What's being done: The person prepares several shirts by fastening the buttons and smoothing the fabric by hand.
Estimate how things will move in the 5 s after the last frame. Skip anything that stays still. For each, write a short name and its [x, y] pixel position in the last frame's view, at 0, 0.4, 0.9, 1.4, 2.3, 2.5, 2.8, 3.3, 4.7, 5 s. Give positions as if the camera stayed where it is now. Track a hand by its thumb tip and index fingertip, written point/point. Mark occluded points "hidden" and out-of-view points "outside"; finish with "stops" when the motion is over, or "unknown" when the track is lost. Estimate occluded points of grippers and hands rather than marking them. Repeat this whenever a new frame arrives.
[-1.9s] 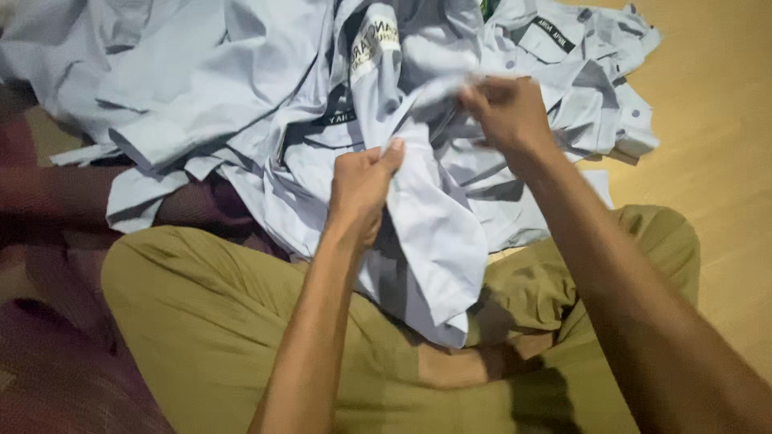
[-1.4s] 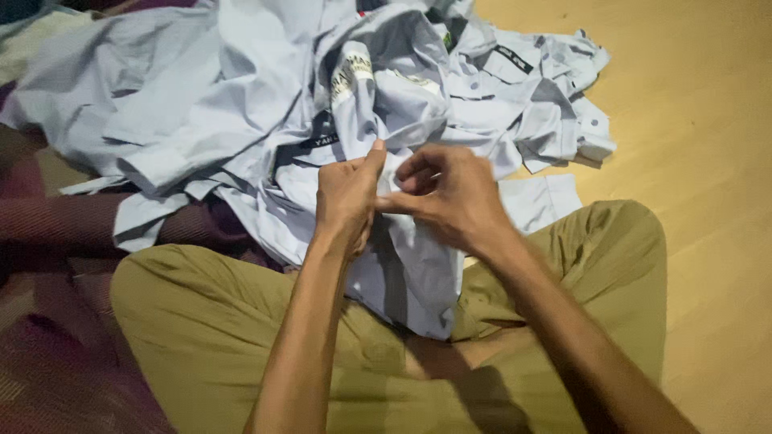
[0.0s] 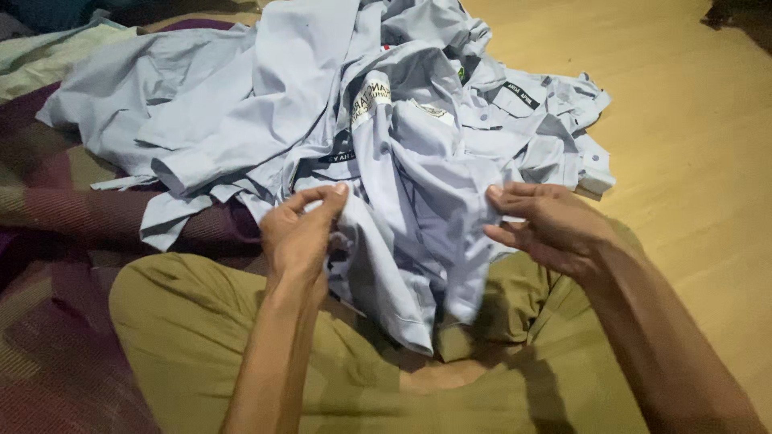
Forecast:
light blue uniform shirt with SYAHLA name tag: [392, 193] [401, 178] [400, 173] [397, 169] [394, 169] [393, 168] [393, 168] [396, 171] stops
left hand: [352, 189]/[341, 193] [378, 177]/[377, 181] [424, 195]/[420, 196] [425, 186]/[429, 200] [422, 190]/[427, 203] [423, 192]/[428, 210] [424, 205]/[424, 226] [419, 200]/[428, 215] [424, 203]/[432, 218] [417, 221]/[421, 234]
right hand: [493, 196]/[491, 199] [475, 178]/[480, 194] [443, 187]/[456, 206] [455, 176]/[456, 196] [446, 191]/[437, 205] [438, 194]/[440, 197] [431, 210]/[436, 216] [416, 209]/[421, 213] [438, 199]/[441, 206] [430, 221]/[430, 230]

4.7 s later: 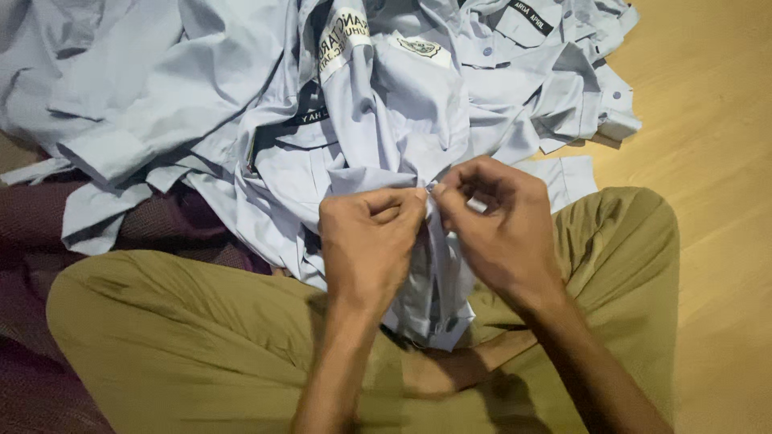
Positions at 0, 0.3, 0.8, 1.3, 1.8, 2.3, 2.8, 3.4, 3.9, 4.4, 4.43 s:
left hand: [421, 192]/[432, 212] [412, 213]/[418, 230] [395, 194]/[395, 200] [376, 178]/[375, 172] [403, 154]/[389, 170] [414, 204]/[401, 188] [348, 153]/[331, 153] [404, 169]/[385, 159] [404, 141]/[404, 165] [399, 142]/[403, 149] [400, 142]/[402, 150]
right hand: [439, 186]/[444, 198] [429, 211]/[429, 222] [433, 171]/[441, 168] [396, 164]/[396, 188] [413, 166]/[404, 150] [440, 160]/[478, 162] [441, 154]/[444, 166] [413, 158]/[424, 173] [421, 136]/[442, 176] [430, 146]/[421, 158] [428, 147]/[420, 160]

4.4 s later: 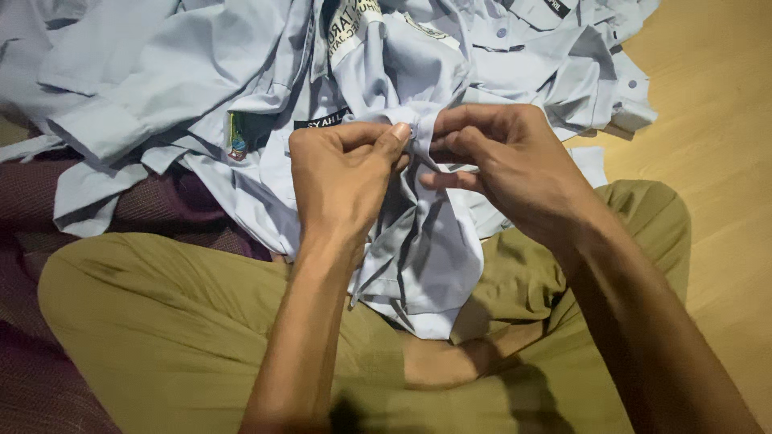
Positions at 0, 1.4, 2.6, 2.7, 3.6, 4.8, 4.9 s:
left hand: [409, 128]/[411, 136] [429, 145]/[435, 162] [418, 136]/[433, 142] [417, 142]/[426, 150] [376, 146]/[383, 168] [360, 170]/[361, 154] [345, 159]/[354, 157]
right hand: [439, 134]/[430, 148] [439, 151]/[437, 155] [443, 140]/[441, 139] [429, 146]/[435, 146] [438, 143]/[444, 143] [418, 170]/[394, 124] [408, 183]/[378, 183]

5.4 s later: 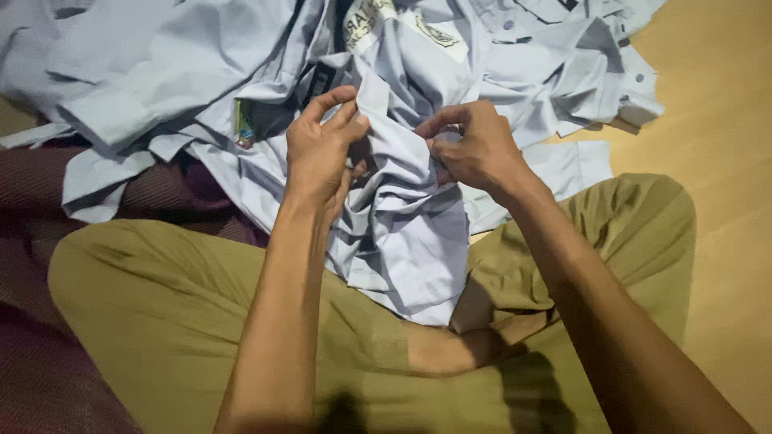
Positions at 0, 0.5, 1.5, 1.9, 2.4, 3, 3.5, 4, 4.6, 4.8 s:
left hand: [369, 122]/[355, 92] [380, 88]/[379, 103] [420, 121]/[412, 116] [413, 129]/[408, 123] [416, 130]/[417, 130] [425, 134]/[426, 133] [419, 132]/[420, 133] [418, 136]/[429, 144] [423, 122]/[424, 134] [383, 115]/[389, 130]
right hand: [430, 147]/[416, 137] [428, 133]/[432, 135] [450, 104]/[448, 115] [436, 115]/[441, 114] [433, 129]/[427, 129] [433, 128]/[438, 136] [445, 134]/[437, 135] [427, 140]/[437, 141] [427, 128]/[433, 129] [455, 111]/[457, 113]

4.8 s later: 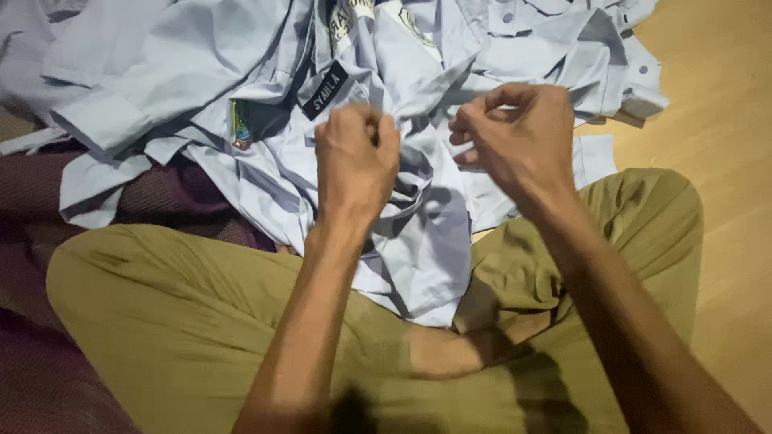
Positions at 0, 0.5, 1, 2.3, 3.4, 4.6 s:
left hand: [382, 118]/[388, 134] [402, 121]/[405, 135] [402, 127]/[408, 138] [386, 103]/[390, 114] [374, 150]/[368, 128] [396, 58]/[396, 70]
right hand: [455, 113]/[457, 115] [417, 125]/[421, 139] [416, 132]/[424, 145] [442, 108]/[443, 108] [462, 92]/[469, 84] [471, 79]/[472, 71]

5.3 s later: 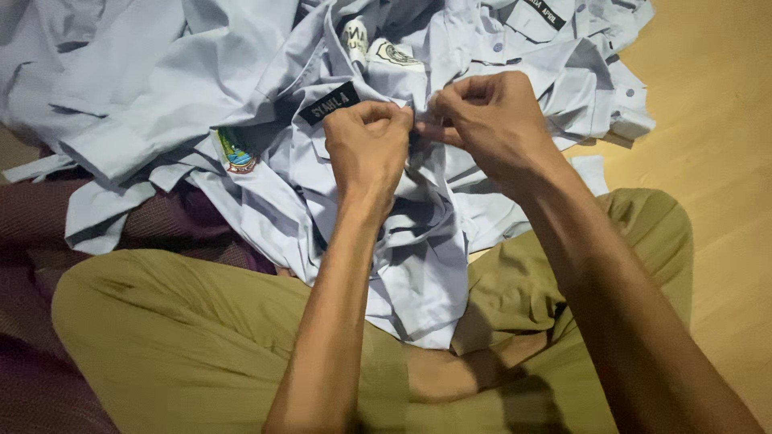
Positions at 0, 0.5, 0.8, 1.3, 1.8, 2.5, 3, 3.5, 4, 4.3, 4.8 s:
left hand: [406, 113]/[409, 117] [419, 120]/[419, 117] [416, 126]/[416, 119] [413, 124]/[417, 120] [413, 139]/[416, 129] [429, 142]/[436, 142] [413, 128]/[421, 145] [423, 159]/[423, 156] [375, 92]/[344, 87] [300, 36]/[287, 35] [350, 84]/[327, 80]
right hand: [428, 99]/[435, 117] [422, 108]/[419, 118] [427, 103]/[425, 112] [426, 108]/[425, 114] [431, 139]/[430, 131] [428, 142]/[439, 139] [430, 141]/[432, 143] [444, 151]/[446, 141] [464, 70]/[467, 46] [469, 119]/[465, 76] [458, 43]/[457, 57]

